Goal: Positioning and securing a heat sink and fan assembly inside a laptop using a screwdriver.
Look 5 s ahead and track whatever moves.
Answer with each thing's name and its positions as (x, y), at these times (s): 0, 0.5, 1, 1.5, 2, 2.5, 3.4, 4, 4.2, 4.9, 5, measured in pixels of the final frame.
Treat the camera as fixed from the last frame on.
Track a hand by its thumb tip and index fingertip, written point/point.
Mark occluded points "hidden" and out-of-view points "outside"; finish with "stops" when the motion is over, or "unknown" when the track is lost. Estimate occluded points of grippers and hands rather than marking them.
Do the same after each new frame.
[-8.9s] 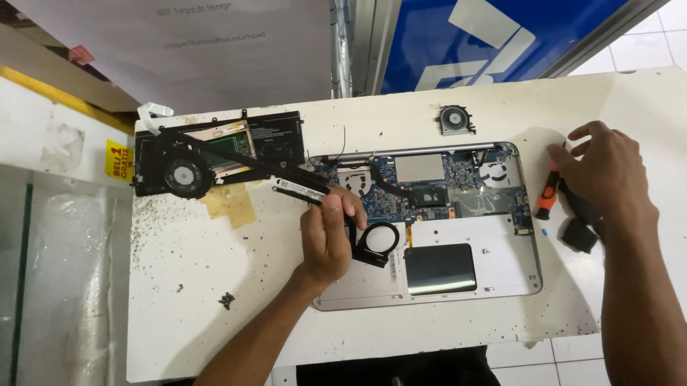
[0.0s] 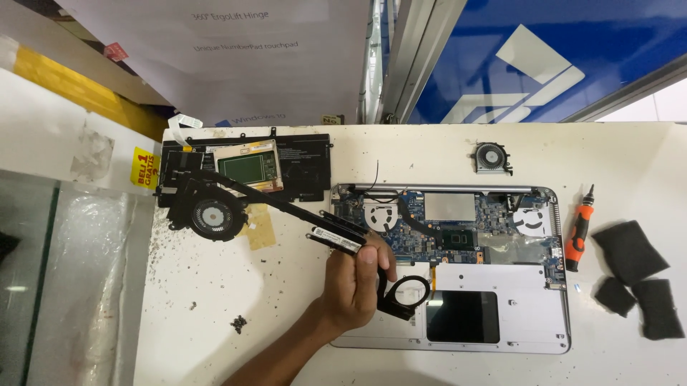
black heat sink and fan assembly: (301, 218) (299, 219) (309, 249) (307, 259) (308, 257) (314, 259) (445, 248) (468, 279) (471, 280) (476, 277) (476, 275)
orange and black screwdriver: (580, 228) (580, 228) (580, 228) (585, 237) (634, 259) (566, 285) (629, 360) (670, 348) (677, 346) (679, 335) (672, 330)
left hand: (371, 250)/(384, 264) (366, 250)/(385, 265) (387, 273)/(404, 281) (383, 275)/(400, 278) (383, 273)/(400, 276) (388, 276)/(408, 279) (396, 263)/(415, 244) (366, 231)/(441, 255) (378, 238)/(450, 272) (386, 248)/(444, 267) (384, 245)/(444, 272)

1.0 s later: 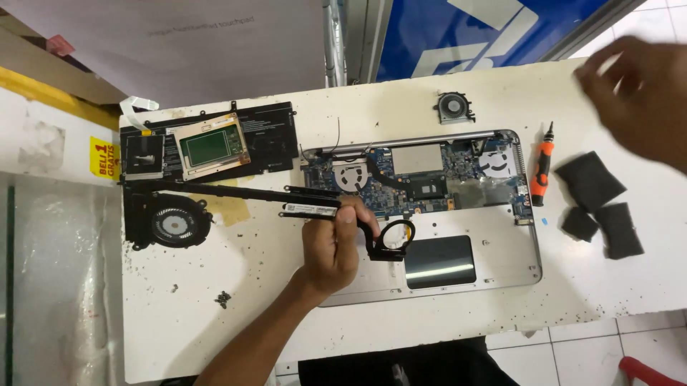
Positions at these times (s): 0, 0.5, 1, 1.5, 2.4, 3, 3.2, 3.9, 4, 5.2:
black heat sink and fan assembly: (268, 199) (267, 208) (267, 205) (273, 207) (406, 187) (432, 216) (436, 215) stops
orange and black screwdriver: (542, 165) (543, 165) (586, 176) (515, 198) (581, 261) (620, 250) (625, 245) (623, 232) (618, 230) (617, 231)
left hand: (348, 212)/(368, 221) (343, 213)/(363, 218) (342, 211)/(362, 216) (347, 213)/(371, 217) (357, 203)/(375, 184) (324, 175)/(399, 189) (337, 182)/(410, 206) (344, 188)/(403, 200) (342, 186)/(403, 205) (327, 183)/(410, 208)
right hand: (563, 96)/(582, 101) (537, 156)/(557, 191) (586, 163)/(585, 188) (506, 211)/(495, 222) (544, 249)/(529, 242) (575, 238)/(558, 238) (579, 228)/(567, 227) (581, 208)/(570, 217) (577, 210)/(567, 215) (580, 215)/(566, 223)

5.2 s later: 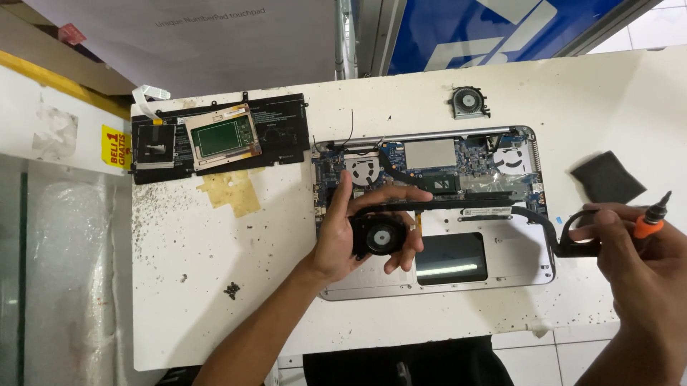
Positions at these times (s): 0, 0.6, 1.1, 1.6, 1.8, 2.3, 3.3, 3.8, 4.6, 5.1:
black heat sink and fan assembly: (457, 206) (455, 203) (452, 204) (456, 204) (457, 203) (455, 203) (473, 225) stops
orange and black screwdriver: (643, 228) (528, 287) (520, 261) (495, 245) (488, 245) (481, 245) (463, 263) (455, 254) (467, 258) (473, 258)
left hand: (346, 172)/(429, 200) (348, 175)/(429, 200) (368, 183)/(432, 196) (374, 184)/(435, 197) (375, 186)/(436, 198) (378, 185)/(434, 196) (401, 194)/(451, 214) (400, 195)/(449, 215) (393, 192)/(449, 213) (391, 192)/(449, 213)
right hand: (603, 211)/(587, 220) (505, 286)/(521, 269) (496, 265)/(574, 242) (480, 246)/(571, 268) (470, 245)/(562, 266) (460, 244)/(549, 262) (479, 293)/(480, 294) (476, 298)/(450, 269) (486, 283)/(451, 262) (468, 291)/(452, 244)

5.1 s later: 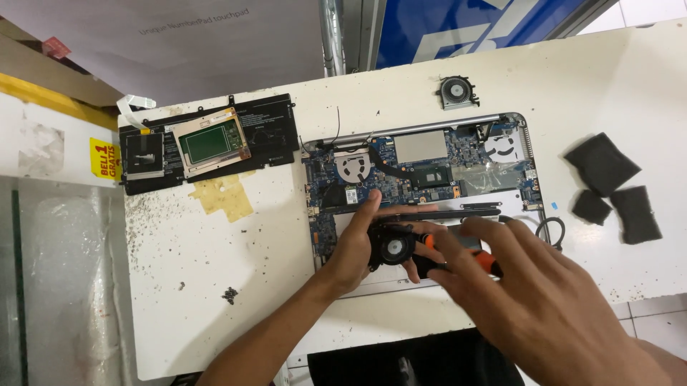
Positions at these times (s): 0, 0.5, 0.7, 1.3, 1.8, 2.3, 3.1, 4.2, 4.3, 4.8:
orange and black screwdriver: (462, 252) (457, 245) (453, 256) (456, 250) (466, 247) (460, 248) (463, 243) (455, 252) (442, 246) (445, 254)
left hand: (376, 189)/(438, 207) (378, 189)/(439, 206) (377, 189)/(439, 208) (376, 190)/(436, 205) (408, 217)/(439, 208) (410, 228)/(436, 209) (418, 228)/(435, 209) (416, 227)/(436, 212) (416, 227)/(435, 212) (408, 226)/(434, 213)
right hand: (459, 284)/(439, 239) (482, 269)/(447, 235) (461, 289)/(434, 264) (473, 272)/(438, 235) (480, 275)/(446, 250) (478, 278)/(446, 257) (470, 272)/(451, 247) (468, 288)/(431, 248) (466, 276)/(454, 263) (443, 273)/(433, 241)

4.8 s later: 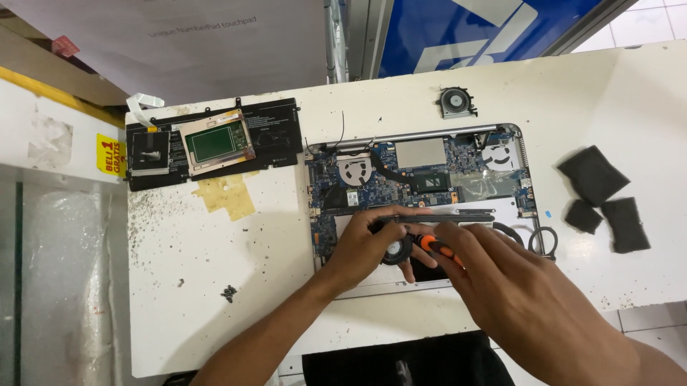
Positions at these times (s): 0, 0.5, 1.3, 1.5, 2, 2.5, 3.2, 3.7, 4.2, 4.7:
right hand: (443, 270)/(435, 238) (437, 282)/(429, 235) (453, 272)/(437, 259) (454, 274)/(443, 237) (455, 275)/(444, 238) (450, 270)/(445, 257) (431, 275)/(429, 233) (449, 274)/(440, 250) (450, 269)/(434, 247) (444, 282)/(429, 258)

